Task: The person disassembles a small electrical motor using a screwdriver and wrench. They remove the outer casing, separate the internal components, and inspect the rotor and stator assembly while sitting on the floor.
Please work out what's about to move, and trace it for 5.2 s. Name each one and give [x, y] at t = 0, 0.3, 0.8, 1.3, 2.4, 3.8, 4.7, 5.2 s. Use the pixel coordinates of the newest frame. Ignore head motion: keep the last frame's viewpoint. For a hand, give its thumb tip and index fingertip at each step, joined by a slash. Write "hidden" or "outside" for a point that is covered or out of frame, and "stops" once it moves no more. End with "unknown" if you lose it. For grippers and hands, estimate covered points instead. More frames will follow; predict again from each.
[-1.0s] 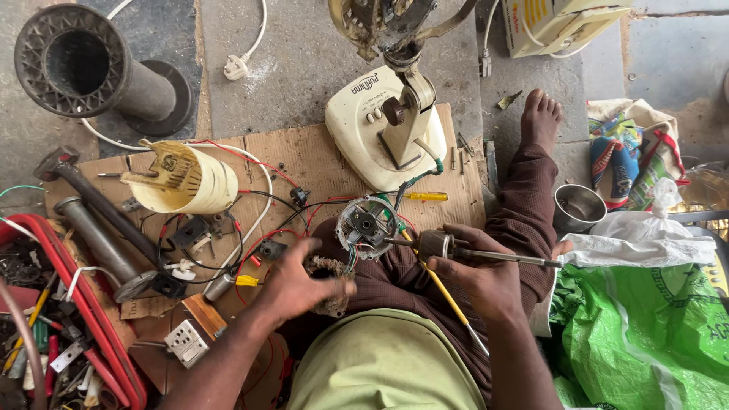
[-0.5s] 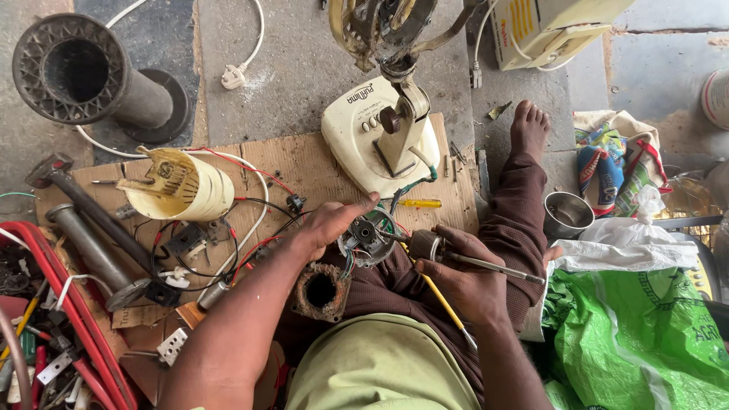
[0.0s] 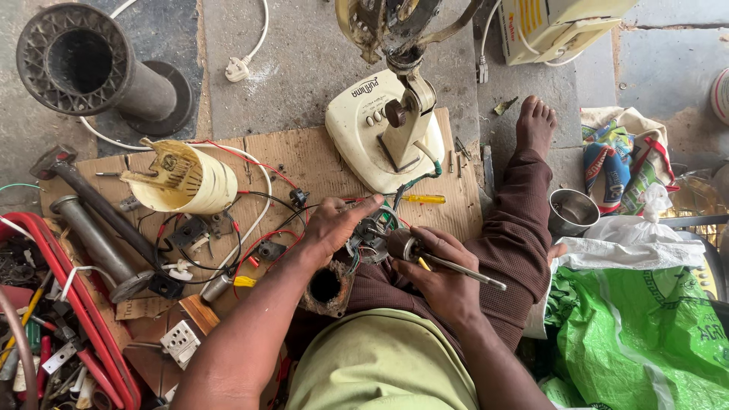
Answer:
motor rotor with long steel shaft: [415, 251] [394, 255] [385, 237] stops
left hand: [378, 201]/[352, 216] [381, 202]/[370, 225] [376, 200]/[371, 211] stops
right hand: [399, 265]/[413, 227] [381, 264]/[381, 232] [421, 277]/[433, 248] [435, 268]/[434, 254] [433, 264]/[433, 251] stops

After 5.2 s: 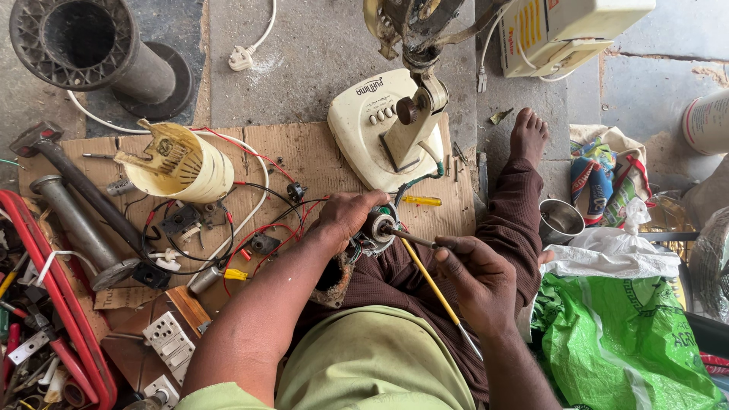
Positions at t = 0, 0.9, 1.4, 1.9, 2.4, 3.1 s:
motor rotor with long steel shaft: [396, 232] [398, 232] [398, 233] [399, 237] [400, 238] [473, 214]
left hand: [384, 199]/[383, 208] [385, 199]/[384, 209] [385, 199]/[384, 210] [386, 200]/[385, 210] [386, 199]/[385, 210] [382, 205]/[365, 198]
right hand: [439, 257]/[438, 245] [441, 256]/[439, 244] [440, 258]/[437, 246] [399, 266]/[423, 216] [371, 250]/[388, 213] [477, 201]/[472, 205]

